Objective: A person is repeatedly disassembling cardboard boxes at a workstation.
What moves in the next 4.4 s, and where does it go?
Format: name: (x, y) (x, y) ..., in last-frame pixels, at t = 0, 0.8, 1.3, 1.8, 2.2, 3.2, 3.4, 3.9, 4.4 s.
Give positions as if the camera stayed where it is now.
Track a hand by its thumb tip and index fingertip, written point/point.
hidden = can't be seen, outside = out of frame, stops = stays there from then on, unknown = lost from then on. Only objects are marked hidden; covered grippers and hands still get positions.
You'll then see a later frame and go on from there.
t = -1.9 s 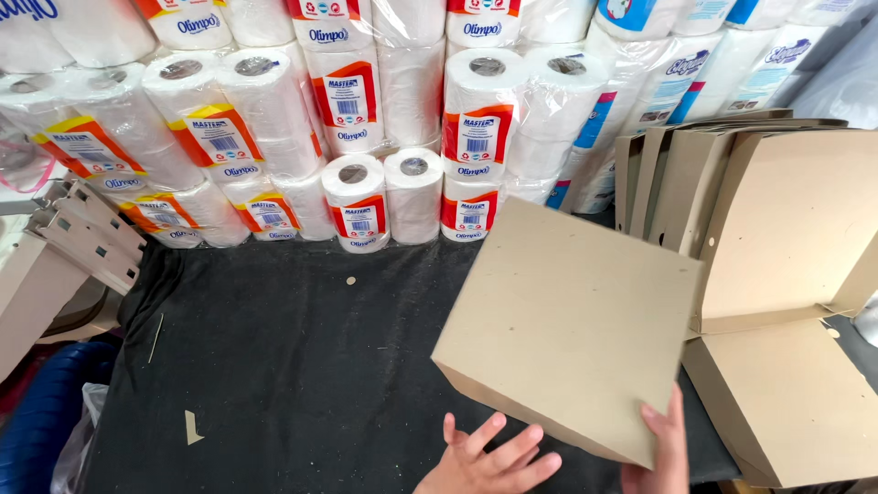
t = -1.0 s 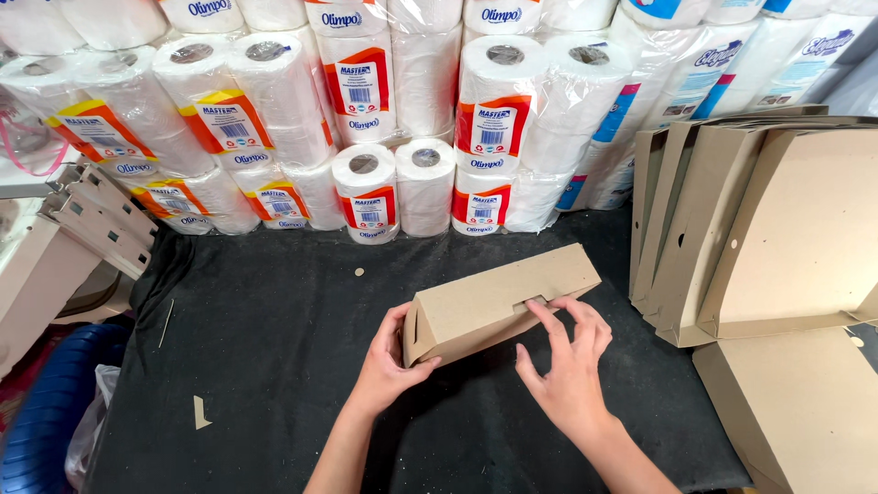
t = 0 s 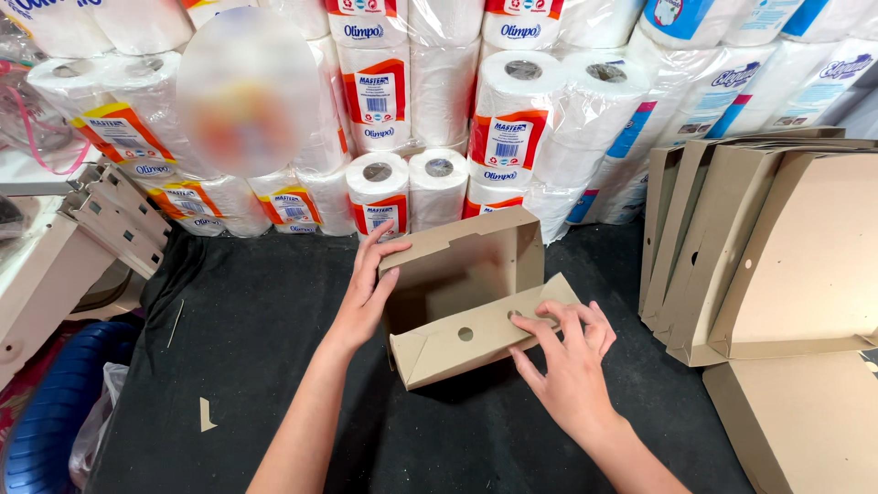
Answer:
brown cardboard box: (473, 295) (478, 255) (490, 255) (495, 256) (495, 255) (490, 255) (491, 255) (492, 257) (492, 262)
left hand: (397, 269)/(410, 248) (425, 314)/(439, 291) (432, 317)/(447, 286) (438, 305)/(441, 299) (438, 305)/(446, 296) (404, 289)/(414, 277) (493, 331)/(490, 280) (511, 337)/(521, 281) (511, 346)/(522, 297)
right hand: (513, 346)/(520, 318) (515, 324)/(532, 308) (478, 305)/(482, 284) (475, 300)/(475, 293) (475, 301)/(472, 294) (480, 304)/(480, 295) (485, 299)/(485, 299) (570, 306)/(563, 295) (577, 315)/(578, 308)

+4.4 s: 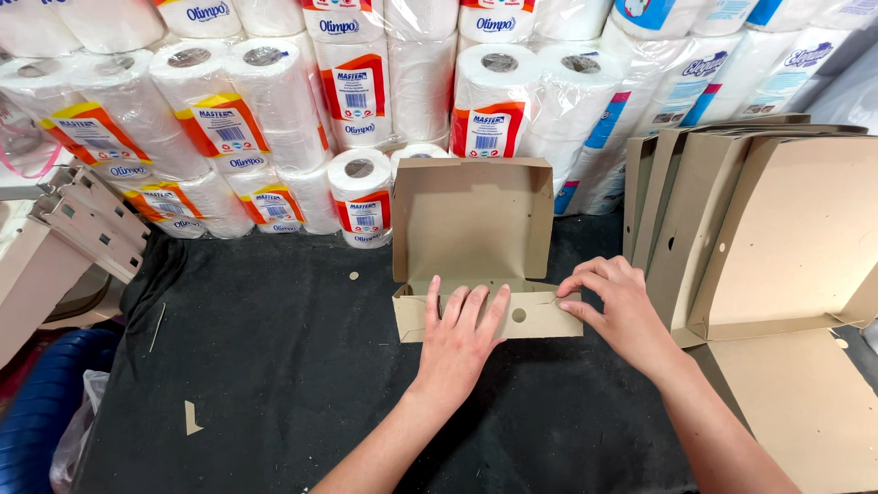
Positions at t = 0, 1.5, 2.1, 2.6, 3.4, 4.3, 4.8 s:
brown cardboard box: (476, 254) (475, 254) (483, 262) (485, 263) (469, 280) (471, 323) (490, 300)
left hand: (497, 336)/(506, 287) (496, 334)/(499, 288) (482, 319)/(474, 307) (412, 302)/(384, 291) (394, 331)/(383, 333) (481, 457)/(472, 399) (416, 389)/(432, 390)
right hand: (561, 303)/(561, 297) (609, 313)/(591, 305) (555, 352)/(563, 307) (516, 359)/(533, 281) (546, 292)/(593, 251) (559, 381)/(570, 349) (562, 390)/(578, 357)

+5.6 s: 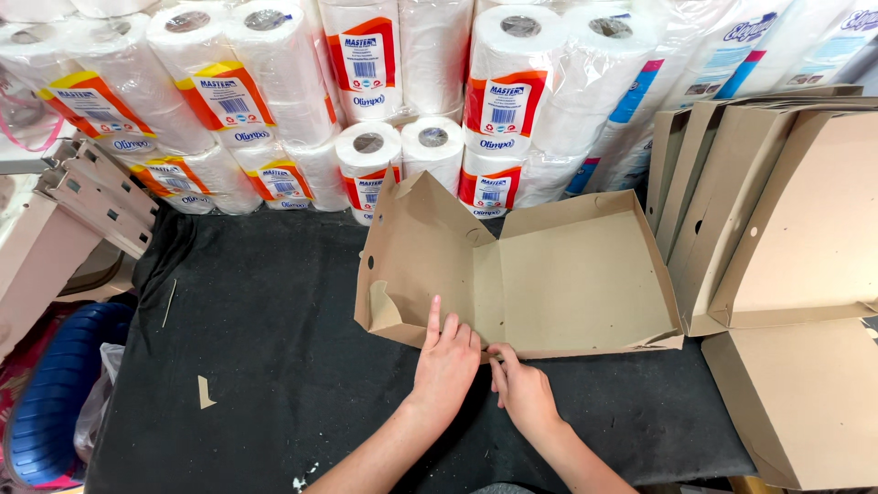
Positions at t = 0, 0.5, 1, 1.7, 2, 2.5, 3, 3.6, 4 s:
brown cardboard box: (501, 279) (497, 273) (494, 279) (429, 302) (396, 302) (431, 296) (425, 298) stops
left hand: (459, 343)/(462, 349) (466, 349)/(467, 348) (448, 345)/(459, 343) (385, 372)/(387, 382) (358, 376)/(371, 375) (475, 369)/(476, 372) (477, 368)/(478, 370) (477, 367)/(478, 371) (541, 369)/(538, 376)
right hand: (494, 367)/(487, 356) (494, 362)/(485, 362) (497, 365)/(493, 362) (510, 382)/(510, 381) (477, 377)/(478, 374) (558, 364)/(555, 364) (558, 374)/(554, 375) stops

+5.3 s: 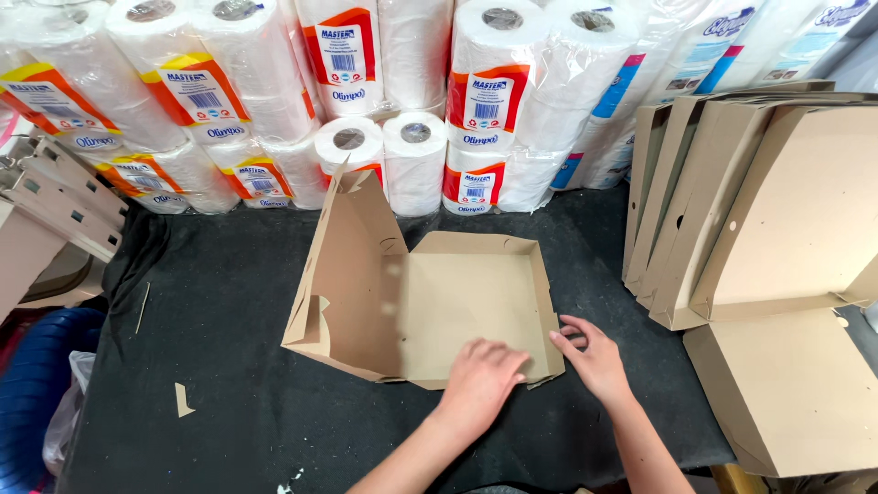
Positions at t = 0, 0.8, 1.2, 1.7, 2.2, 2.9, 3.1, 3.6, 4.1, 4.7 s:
brown cardboard box: (412, 295) (409, 326) (395, 278) (376, 274) (368, 283) (365, 284) (366, 286) (366, 288) (442, 294) (435, 293)
left hand: (514, 376)/(518, 368) (422, 234)/(425, 214) (339, 143)/(337, 132) (239, 319)/(236, 292) (394, 385)/(411, 376) (363, 378)/(392, 353) (360, 376)/(387, 358) (370, 360)/(375, 361) (416, 384)/(422, 392) (292, 415)/(310, 396)
right hand: (557, 333)/(561, 320) (557, 222)/(553, 213) (534, 289)/(535, 255) (475, 411)/(470, 371) (498, 350)/(494, 345) (459, 370)/(453, 346) (447, 355)/(444, 351) (454, 347)/(452, 345) (544, 330)/(540, 325) (397, 385)/(386, 369)

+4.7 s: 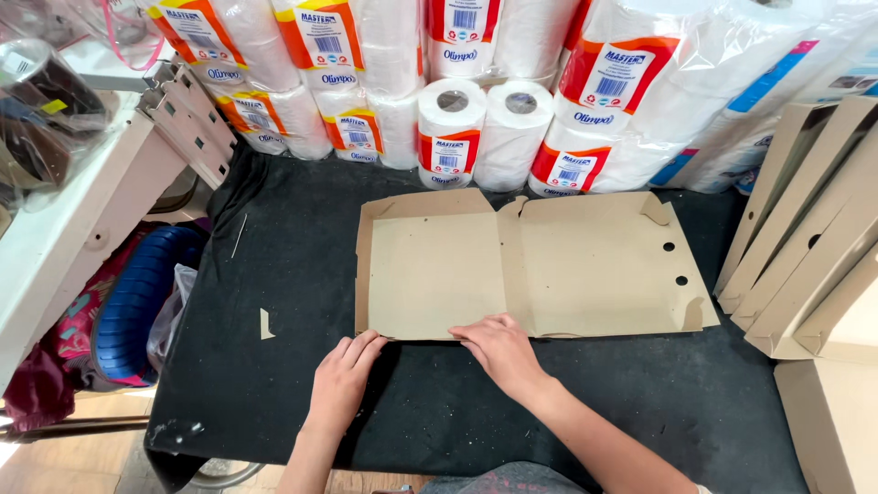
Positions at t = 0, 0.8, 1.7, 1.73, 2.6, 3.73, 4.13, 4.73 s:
brown cardboard box: (514, 269) (528, 266) (528, 287) (527, 287) (455, 342) hidden hidden (264, 304)
left hand: (362, 357)/(382, 343) (373, 344)/(387, 333) (350, 318)/(323, 286) (350, 318)/(323, 288) (261, 409)/(238, 396) unknown
right hand: (462, 350)/(454, 334) (463, 336)/(458, 331) (535, 355)/(566, 307) (534, 362)/(566, 312) (493, 271)/(508, 231) (591, 334)/(576, 309) (605, 342)/(592, 316) (680, 369)/(663, 350)

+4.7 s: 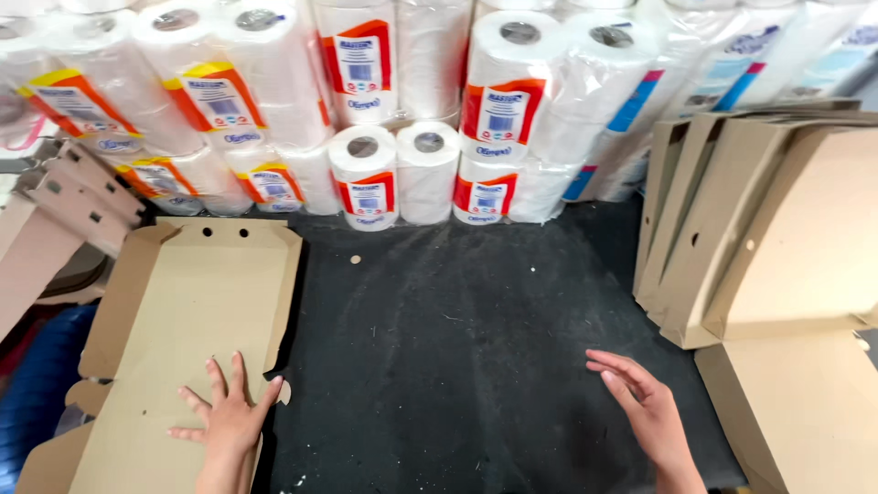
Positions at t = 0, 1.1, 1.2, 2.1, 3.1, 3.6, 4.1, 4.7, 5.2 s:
brown cardboard box: (171, 384) (202, 358) stops
brown cardboard box: (800, 412) (815, 414) (814, 415) hidden (518, 316) (493, 332) (493, 339) stops
left hand: (274, 375)/(237, 355) (414, 422)/(425, 393) (414, 418)/(425, 392) (461, 408)/(437, 348) (467, 369)/(432, 319) (428, 393)/(427, 322) (409, 350)/(394, 328) (411, 300)/(402, 276) (425, 309)/(426, 304)
right hand: (605, 375)/(589, 358) (814, 476)/outside (818, 483)/outside unknown

